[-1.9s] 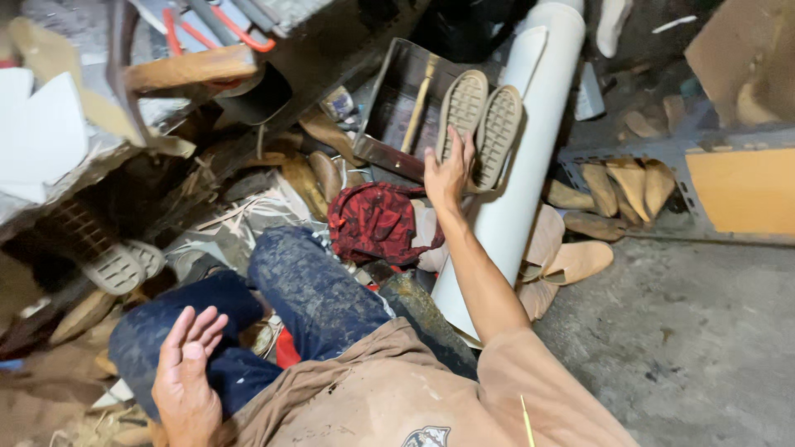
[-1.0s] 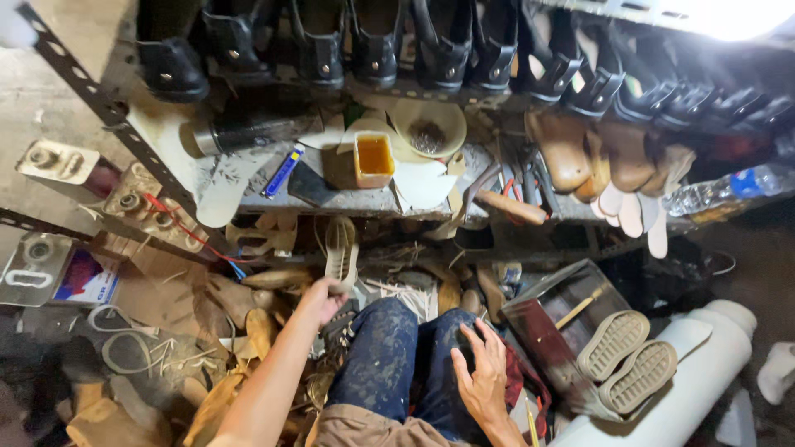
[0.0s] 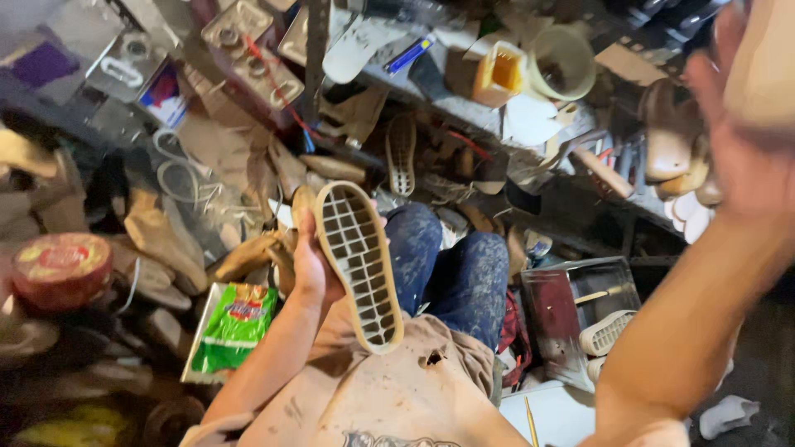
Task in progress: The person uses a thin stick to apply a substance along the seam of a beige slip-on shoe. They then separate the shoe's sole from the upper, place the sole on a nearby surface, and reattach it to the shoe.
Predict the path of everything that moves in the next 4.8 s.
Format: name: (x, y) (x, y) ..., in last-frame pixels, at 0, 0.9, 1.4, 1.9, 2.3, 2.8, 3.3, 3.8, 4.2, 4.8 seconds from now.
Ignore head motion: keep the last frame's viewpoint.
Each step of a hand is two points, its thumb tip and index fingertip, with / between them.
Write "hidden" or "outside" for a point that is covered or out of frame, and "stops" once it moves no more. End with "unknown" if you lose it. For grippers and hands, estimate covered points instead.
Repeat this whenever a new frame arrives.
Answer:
beige rubber sole with grid pattern: (359, 266) (450, 349) (446, 346) (427, 323) (409, 267) (430, 250) (422, 255) (423, 263) (423, 272) (550, 293)
beige slip-on shoe upper on wooden last: (764, 68) (497, 283) (494, 285) (488, 286) (463, 281) (461, 290) (458, 271) (456, 274) (460, 283) (514, 271)
left hand: (304, 223)/(371, 218) (450, 309)/(443, 274) (447, 334)/(437, 279) (412, 315)/(415, 284) (370, 245)/(407, 235) (447, 275)/(421, 192) (460, 288)/(438, 198) (459, 287)/(436, 209) (462, 288)/(435, 236) (460, 257)/(487, 284)
right hand: outside/(739, 67) (485, 303)/(478, 284) (465, 329)/(472, 293) (479, 332)/(482, 310) (481, 326)/(491, 279) (476, 337)/(490, 293) (463, 328)/(481, 285) (463, 329)/(478, 287) (472, 332)/(485, 293) (473, 300)/(489, 288)

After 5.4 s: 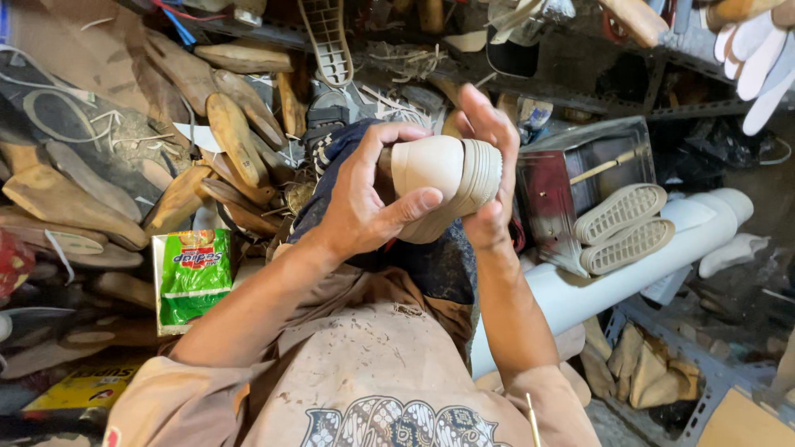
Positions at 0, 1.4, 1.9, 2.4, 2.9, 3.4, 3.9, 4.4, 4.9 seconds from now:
beige rubber sole with grid pattern: (475, 184) (345, 264) (336, 292) (356, 284) (437, 282) (442, 308) (445, 309) (430, 310) (427, 316)
beige slip-on shoe upper on wooden last: (426, 180) (373, 225) (339, 252) (348, 249) (444, 235) (439, 236) (447, 233) (442, 237) (440, 245)
left hand: (441, 209)/(418, 140) (370, 328)/(344, 229) (316, 324)/(300, 255) (310, 318)/(288, 244) (409, 288)/(418, 224) (433, 323)/(440, 301) (435, 306)/(454, 277) (426, 321)/(397, 221) (420, 325)/(386, 230)
right hand: (481, 224)/(481, 121) (404, 296)/(375, 242) (356, 296)/(358, 245) (419, 275)/(396, 214) (455, 312)/(515, 255) (449, 327)/(489, 301) (441, 326)/(496, 317) (437, 314)/(531, 243) (439, 330)/(518, 263)

